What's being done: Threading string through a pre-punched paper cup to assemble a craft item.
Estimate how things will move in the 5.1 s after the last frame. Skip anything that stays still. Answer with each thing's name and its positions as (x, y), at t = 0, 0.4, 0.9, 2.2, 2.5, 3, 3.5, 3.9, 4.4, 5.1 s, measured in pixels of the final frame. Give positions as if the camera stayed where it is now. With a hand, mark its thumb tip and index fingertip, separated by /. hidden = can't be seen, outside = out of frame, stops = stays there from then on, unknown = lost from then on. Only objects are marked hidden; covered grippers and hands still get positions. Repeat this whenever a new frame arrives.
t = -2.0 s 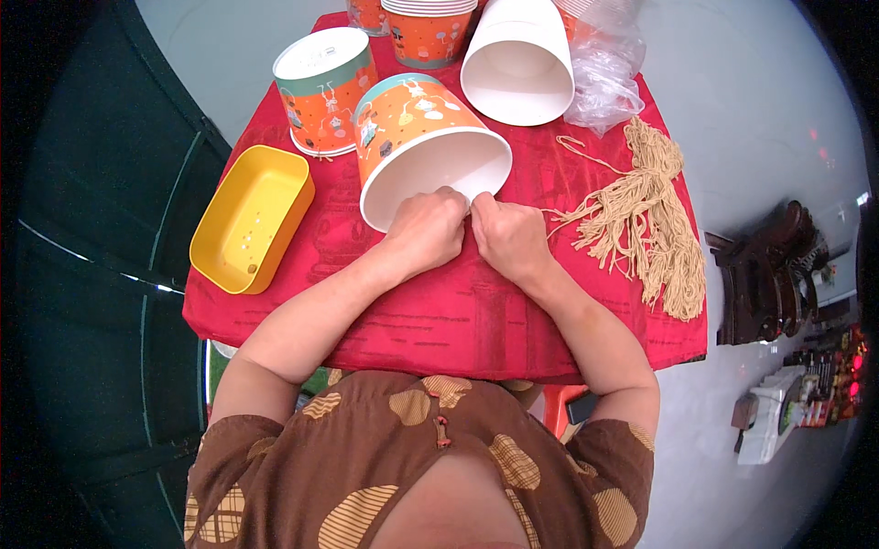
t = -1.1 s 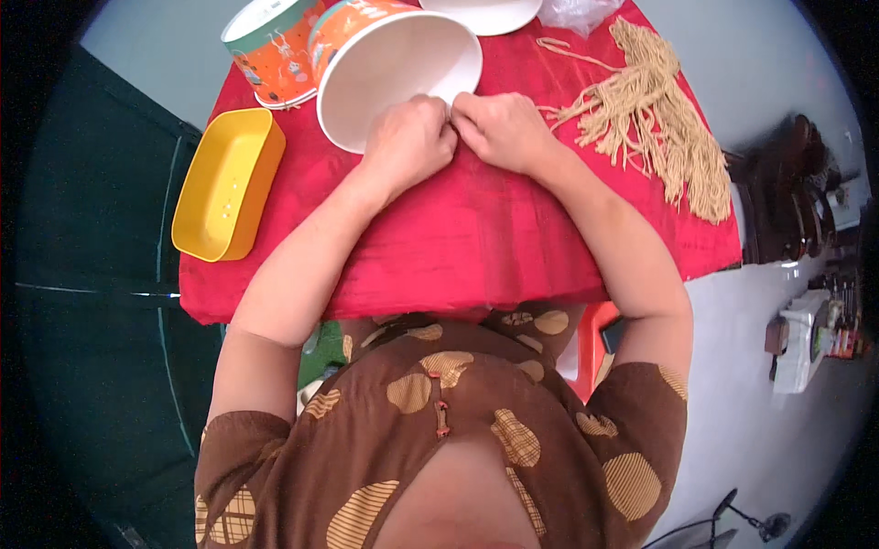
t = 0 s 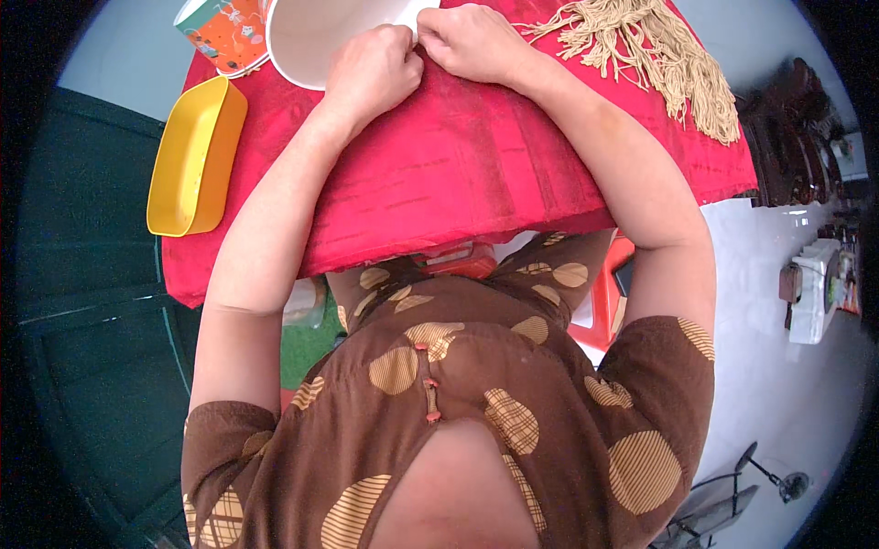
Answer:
orange printed paper cup: (336, 21) (339, 21) (334, 28) (359, 5) (362, 8) (360, 9) (360, 9) (357, 10) (355, 11) outside
piece of tan string: hidden hidden hidden (456, 72) (457, 73) (452, 71) (449, 71) (432, 64) (428, 64) (426, 54)
left hand: (406, 54)/(400, 55) (409, 55)/(401, 53) (410, 56)/(400, 53) (424, 65)/(417, 68) (423, 67)/(420, 69) (406, 58)/(413, 56) (403, 57)/(410, 55) (399, 56)/(409, 54) (398, 57)/(407, 56) (408, 64)/(409, 55)
right hand: (427, 36)/(430, 34) (426, 38)/(429, 37) (424, 39)/(434, 39) (437, 46)/(438, 51) (451, 52)/(441, 57) (440, 47)/(444, 64) (431, 57)/(442, 72) (434, 63)/(439, 69) (434, 56)/(438, 68) (437, 42)/(440, 55)

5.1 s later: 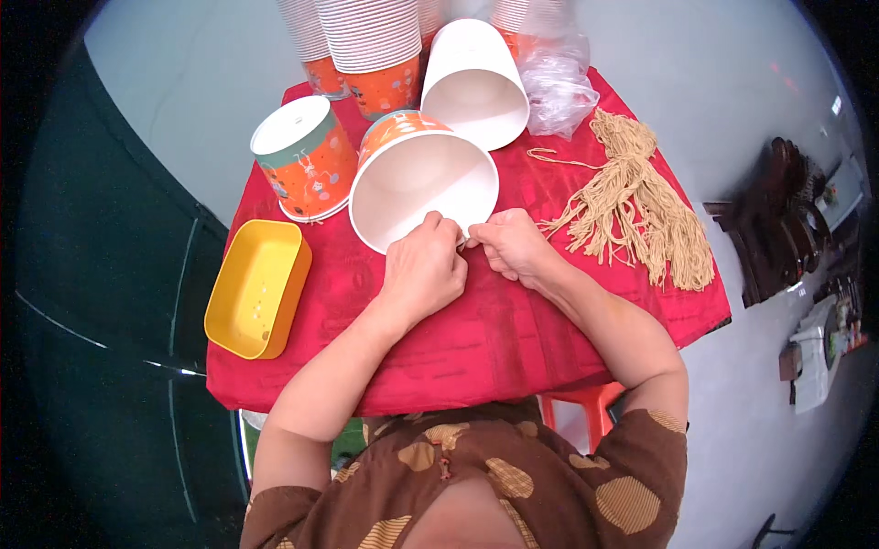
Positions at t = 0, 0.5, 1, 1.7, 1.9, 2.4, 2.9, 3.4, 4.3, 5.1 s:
orange printed paper cup: (420, 178) (417, 176) (418, 181) (417, 181) (427, 169) (391, 177) (398, 188) (403, 185) stops
piece of tan string: (464, 243) (466, 240) (469, 250) (470, 244) (508, 258) (461, 245) (465, 255) (474, 230) (481, 230) (491, 233)
left hand: (450, 251)/(451, 243) (462, 248)/(454, 240) (453, 247)/(450, 247) (456, 249)/(450, 244) (449, 237)/(448, 208) (432, 234)/(435, 198) (428, 240)/(422, 229) (423, 240)/(416, 235) stops
right hand: (473, 232)/(475, 244) (469, 232)/(478, 246) (475, 254)/(480, 265) (470, 233)/(475, 249) (476, 220)/(479, 240) (460, 262)/(468, 263) (476, 270)/(485, 271) (484, 230)/(483, 237) (491, 228)/(494, 234) (503, 234)/(513, 238)

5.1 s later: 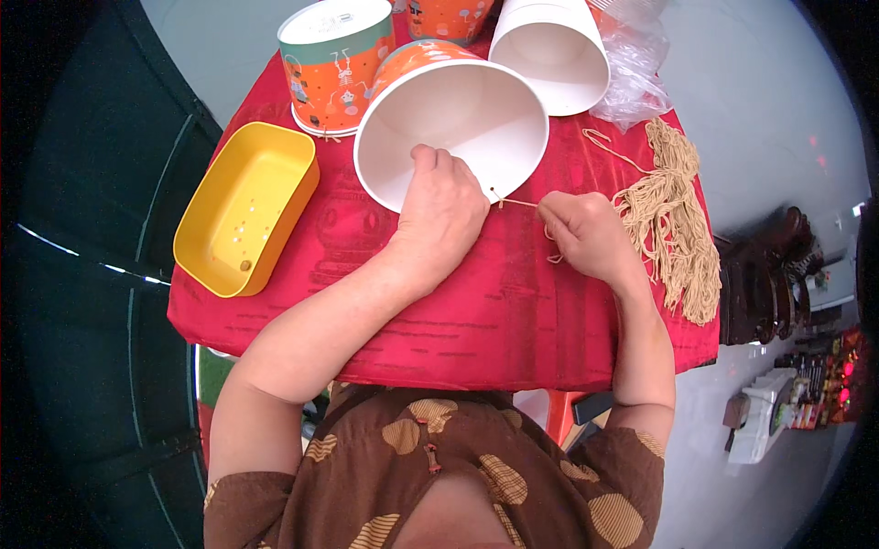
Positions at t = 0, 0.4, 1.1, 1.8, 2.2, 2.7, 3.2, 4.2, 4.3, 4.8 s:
piece of tan string: (533, 206) (501, 239) (501, 241) (534, 221) (522, 226) (504, 210) (508, 213) (512, 239) (526, 227) (503, 218)
right hand: (547, 211)/(555, 219) (510, 260)/(520, 261) (513, 262)/(526, 262) (534, 201)/(532, 201) (511, 200)/(506, 207) (511, 215)/(512, 217) (517, 220)/(521, 224) (514, 225)/(518, 232) (531, 200)/(530, 205) (513, 220)/(516, 226)

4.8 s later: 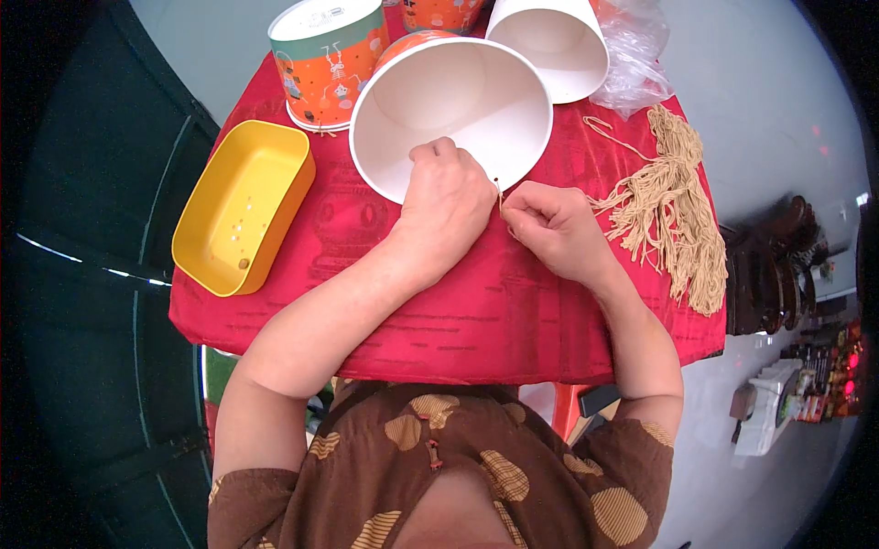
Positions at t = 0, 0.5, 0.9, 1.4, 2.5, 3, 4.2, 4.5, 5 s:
orange printed paper cup: (448, 113) (449, 113) (436, 107) (443, 106) (496, 130) (421, 189) (380, 265) stops
piece of tan string: (503, 209) (509, 216) (529, 204) (515, 194) (601, 168) (552, 231) (492, 269) (499, 266) (505, 261)
left hand: (459, 185)/(451, 181) (462, 189)/(452, 185) (461, 180)/(452, 177) (494, 180)/(493, 170) (540, 244)/(556, 225) (470, 267)/(533, 163) (449, 321)/(443, 230) (443, 323)/(453, 233) (443, 321)/(458, 232)
right hand: (513, 210)/(516, 216) (519, 216)/(520, 222) (534, 187)/(536, 195) (508, 213)/(512, 192) (586, 154)/(594, 151) (533, 215)/(547, 205) (502, 268)/(508, 267) (511, 267)/(517, 267) (511, 266)/(518, 273)

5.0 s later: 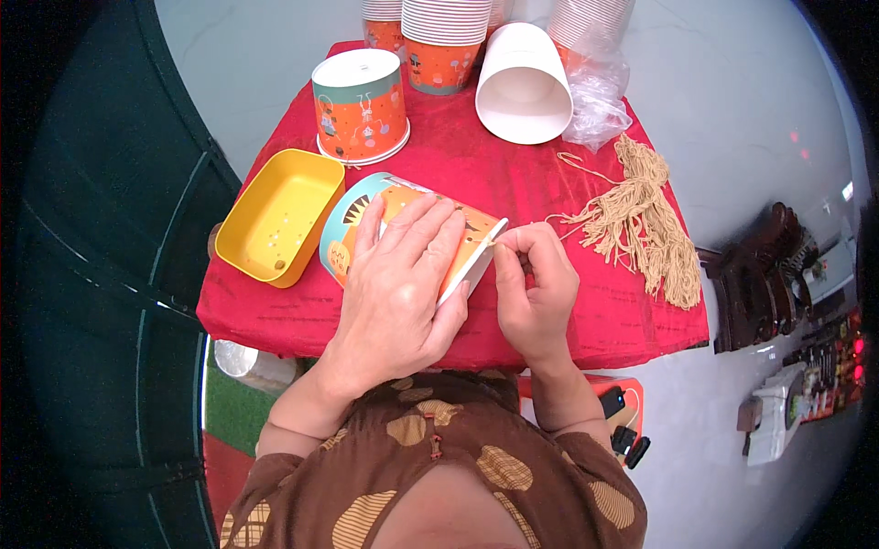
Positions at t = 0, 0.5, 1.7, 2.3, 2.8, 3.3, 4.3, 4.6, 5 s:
right hand: (500, 247)/(505, 250) (501, 249)/(506, 244) (497, 238)/(502, 232) (490, 253)/(499, 253) (502, 242)/(501, 250) (503, 244)/(502, 235) (499, 248)/(499, 237) (496, 245)/(498, 247) (499, 244)/(493, 253)

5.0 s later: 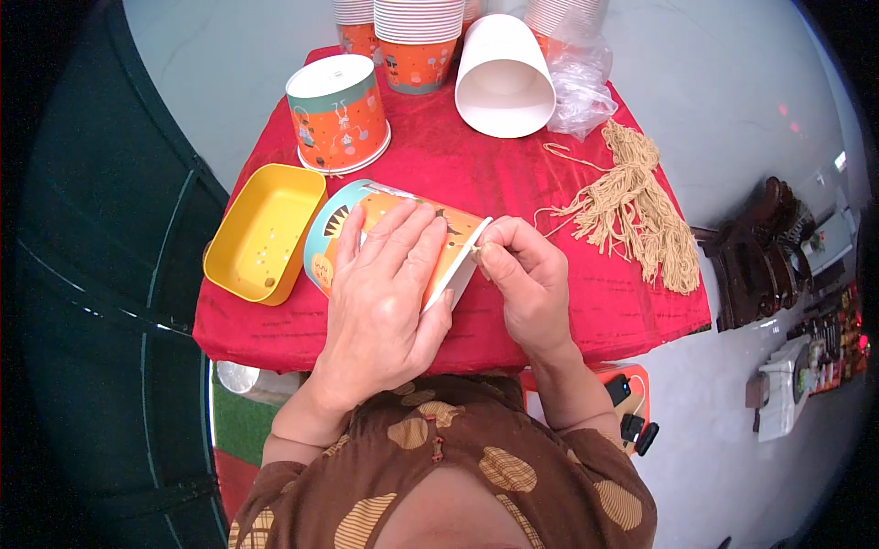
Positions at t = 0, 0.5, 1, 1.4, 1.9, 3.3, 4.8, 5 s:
orange printed paper cup: (393, 244) (391, 244) (392, 248) (396, 262) (448, 334) (457, 383) stops
piece of tan string: (477, 251) (480, 245) (476, 243) (474, 235) (510, 222) (506, 281) stops
left hand: (441, 296)/(437, 226) (438, 292)/(433, 222) (438, 292)/(433, 224) (433, 287)/(437, 221) (440, 267)/(478, 226) (467, 296)/(491, 291) (480, 299)/(502, 292) (477, 300)/(503, 291)
right hand: (486, 247)/(481, 257) (479, 257)/(493, 237) (489, 242)/(498, 236) (485, 234)/(490, 221) (518, 243)/(528, 234) (516, 285)/(526, 277) (527, 288)/(535, 279) (529, 283)/(531, 277)

